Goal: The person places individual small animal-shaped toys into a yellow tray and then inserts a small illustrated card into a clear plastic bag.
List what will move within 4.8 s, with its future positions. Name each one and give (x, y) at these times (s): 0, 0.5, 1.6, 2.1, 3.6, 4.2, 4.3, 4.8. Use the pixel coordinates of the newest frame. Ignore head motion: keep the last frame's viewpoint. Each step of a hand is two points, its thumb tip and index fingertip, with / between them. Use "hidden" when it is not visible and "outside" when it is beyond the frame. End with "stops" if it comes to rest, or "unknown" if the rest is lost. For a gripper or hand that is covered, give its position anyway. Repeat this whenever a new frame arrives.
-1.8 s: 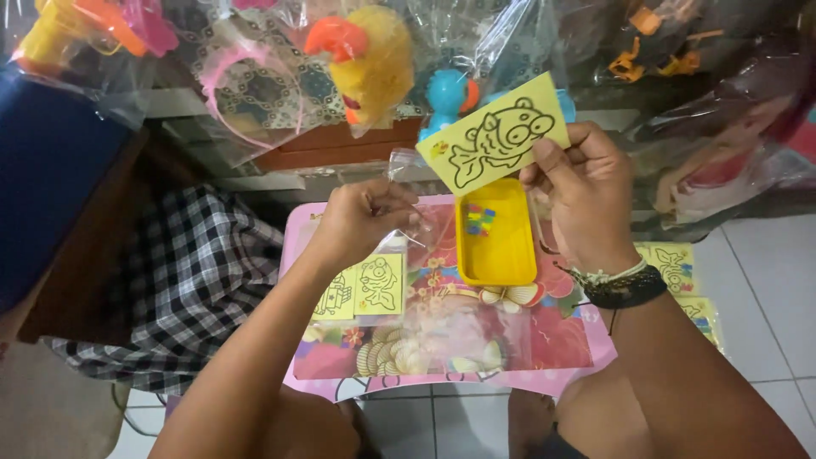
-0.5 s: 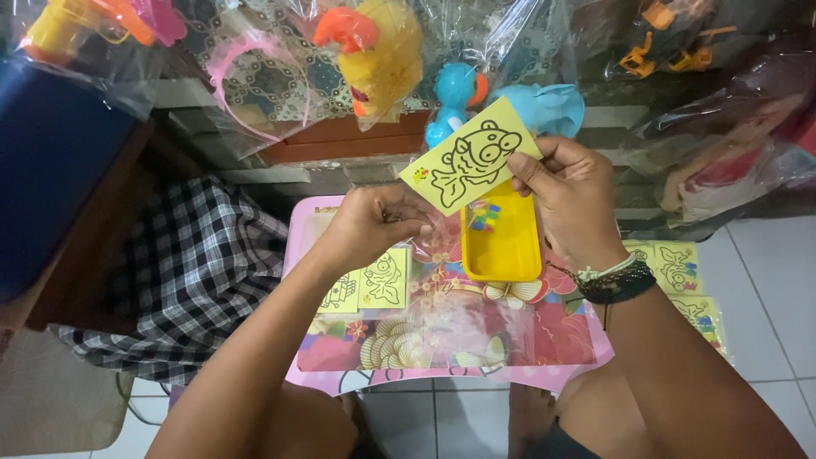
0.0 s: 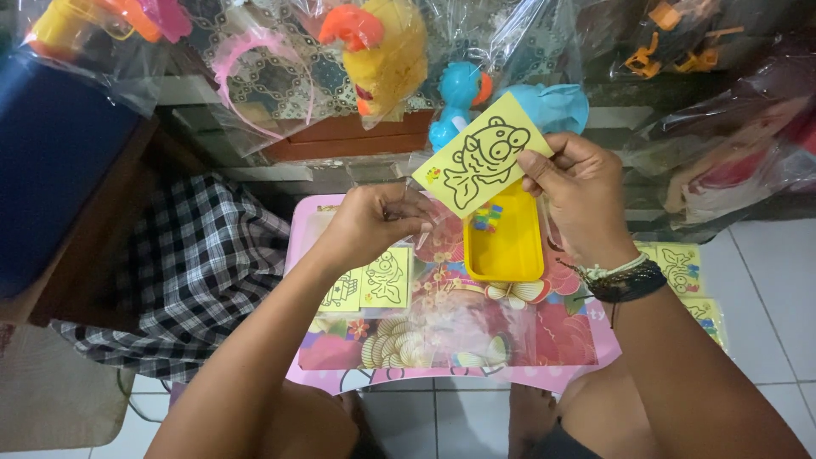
yellow fish picture card: (482, 156) (473, 167) (444, 197) (433, 206) (418, 234) (428, 224) (424, 227) (409, 222)
clear plastic bag: (436, 214) (440, 214) (444, 207) (440, 200) (432, 212) (436, 203) (432, 205) (417, 198)
left hand: (431, 231)/(433, 213) (429, 230)/(424, 220) (430, 223)/(423, 215) (430, 215)/(422, 210) (430, 221)/(425, 213) (420, 238)/(421, 222) (415, 240)/(416, 229) (405, 235)/(402, 226)
right hand: (524, 156)/(525, 152) (518, 157)/(514, 146) (488, 176)/(484, 166) (484, 183)/(473, 165) (453, 224)/(453, 197) (467, 204)/(463, 196) (465, 206)/(461, 197) (491, 200)/(489, 186)

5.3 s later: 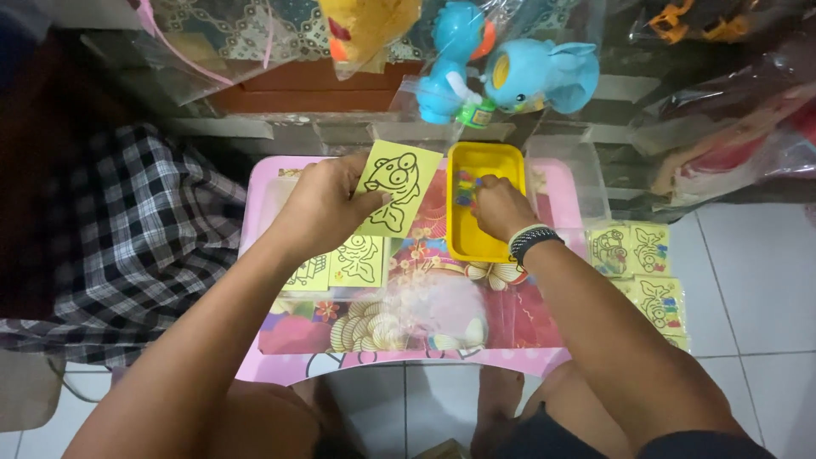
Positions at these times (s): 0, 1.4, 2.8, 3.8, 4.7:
yellow fish picture card: (394, 189) (409, 168) (418, 195) (424, 200) (394, 154)
clear plastic bag: (403, 158) (417, 133) (440, 174) (445, 176) (407, 125)
strip of multicolored packets: (478, 191) (528, 197) (595, 202) (565, 238) (377, 200)
left hand: (383, 203)/(382, 192) (401, 184)/(397, 176) (404, 208)/(407, 199) (414, 215)/(419, 202) (382, 171)/(375, 159)
right hand: (474, 206)/(481, 196) (518, 182)/(513, 174) (491, 163)/(485, 151) (486, 163)/(480, 142) (499, 159)/(496, 156)

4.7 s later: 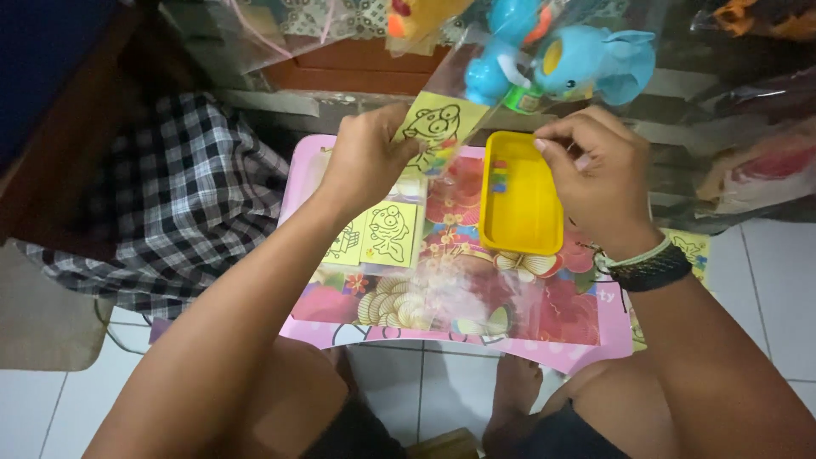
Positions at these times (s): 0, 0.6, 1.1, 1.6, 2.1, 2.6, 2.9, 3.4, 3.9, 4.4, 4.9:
yellow fish picture card: (433, 134) (375, 135) (378, 144) (395, 153) (405, 149) (435, 155) (455, 175) (456, 177) (455, 178) (458, 184) (462, 178)
clear plastic bag: (449, 106) (385, 103) (387, 109) (409, 120) (417, 117) (451, 138) (478, 169) (478, 161) (476, 159) (482, 159) (485, 154)
strip of multicolored packets: (440, 157) (386, 155) (387, 164) (405, 172) (418, 167) (445, 172) (450, 177) (458, 186) (466, 195) (469, 205) (474, 201)
thin wooden toothpick: hidden hidden hidden hidden (470, 150) (545, 138) (542, 132) (515, 149) (512, 154) (495, 177) hidden
left hand: (421, 151)/(415, 138) (367, 153)/(352, 150) (368, 164)/(342, 169) (381, 169)/(352, 173) (396, 168)/(378, 169) (419, 169)/(403, 165) (433, 186)/(429, 177) (441, 191)/(440, 178) (435, 189)/(438, 176) (444, 198)/(442, 189) (453, 197)/(451, 188)
right hand: (541, 141)/(539, 137) (452, 201)/(443, 186) (452, 203)/(442, 189) (454, 201)/(446, 183) (480, 164)/(477, 150) (574, 127)/(582, 120) (569, 126)/(572, 121) (538, 134)/(535, 137) (538, 135)/(536, 136) (504, 158)/(506, 152) (511, 159)/(510, 147)

